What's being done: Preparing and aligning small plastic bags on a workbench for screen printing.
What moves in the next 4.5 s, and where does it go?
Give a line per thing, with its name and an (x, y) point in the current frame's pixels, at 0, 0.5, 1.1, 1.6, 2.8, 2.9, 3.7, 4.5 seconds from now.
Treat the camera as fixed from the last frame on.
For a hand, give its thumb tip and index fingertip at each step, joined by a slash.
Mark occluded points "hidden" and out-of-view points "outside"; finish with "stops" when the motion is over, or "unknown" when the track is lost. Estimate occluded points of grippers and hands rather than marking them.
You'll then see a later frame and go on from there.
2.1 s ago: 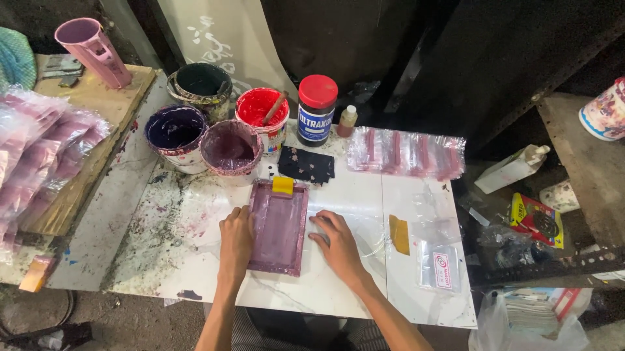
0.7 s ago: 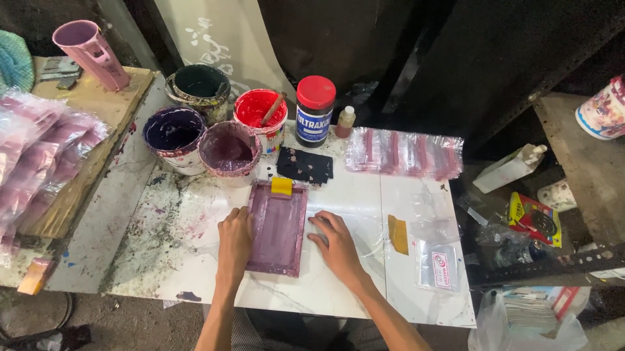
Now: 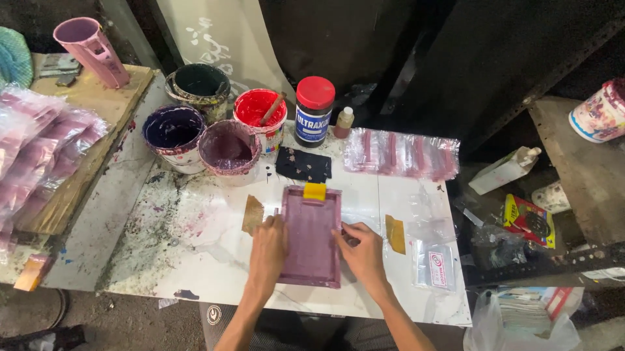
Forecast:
left hand: (286, 227)/(284, 228) (257, 216)/(258, 211) (258, 223)/(262, 220) (258, 222)/(262, 220) (281, 228)/(281, 215) stops

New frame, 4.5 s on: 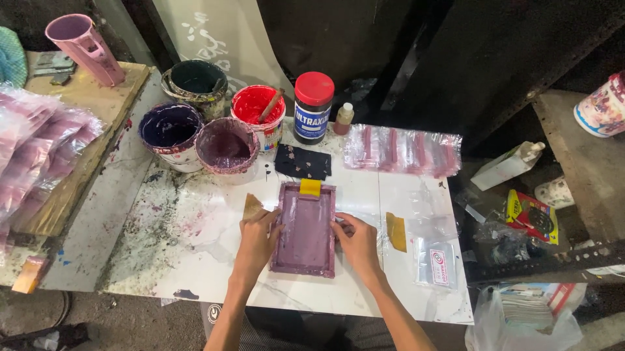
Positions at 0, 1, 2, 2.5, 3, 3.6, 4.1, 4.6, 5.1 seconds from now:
small yellow squeegee: (310, 187) (308, 185) (312, 208) (305, 201) (302, 256) (313, 195) (310, 248) (309, 199) (303, 222)
left hand: (281, 226)/(281, 213) (288, 280)/(280, 217) stops
right hand: (334, 225)/(335, 217) (314, 187)/(309, 179) (315, 213)/(313, 213) (310, 204)/(306, 203) (315, 263)/(308, 258) (317, 198)/(313, 195) (321, 257)/(313, 248) (314, 202)/(310, 199) (313, 228)/(306, 227)

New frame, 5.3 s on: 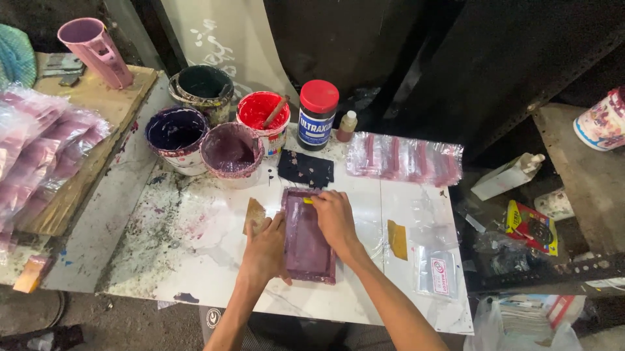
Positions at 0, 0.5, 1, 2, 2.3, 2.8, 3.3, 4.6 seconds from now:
small yellow squeegee: (310, 201) (304, 255) (310, 201) (300, 262) (319, 217) (312, 197) stops
left hand: (288, 287)/(285, 225) (291, 286)/(285, 221) (289, 287)/(286, 223) (289, 286)/(284, 224) (289, 287)/(285, 223) (289, 286)/(285, 224) (291, 286)/(286, 226) (256, 239)/(269, 234)
right hand: (314, 204)/(310, 201) (315, 270)/(306, 255) (313, 203)/(310, 203) (307, 271)/(304, 263) (320, 219)/(321, 221) (313, 199)/(311, 199) (314, 196)/(311, 188) (331, 245)/(337, 225)

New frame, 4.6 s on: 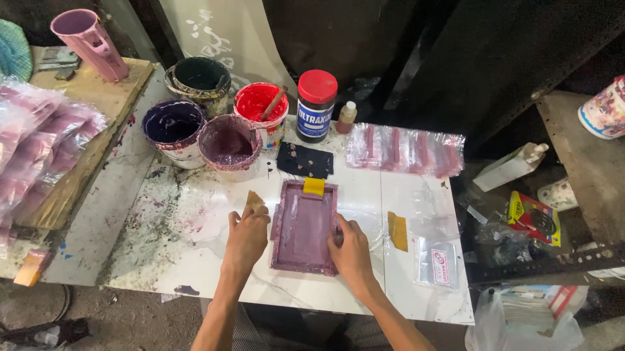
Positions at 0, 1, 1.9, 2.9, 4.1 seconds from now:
purple screen printing frame: (306, 228) (305, 228) (305, 228) (305, 228) (340, 232)
right hand: (330, 236)/(336, 216) (330, 240)/(336, 214) (328, 241)/(336, 215) (328, 239)/(335, 216) (364, 239)/(368, 217)

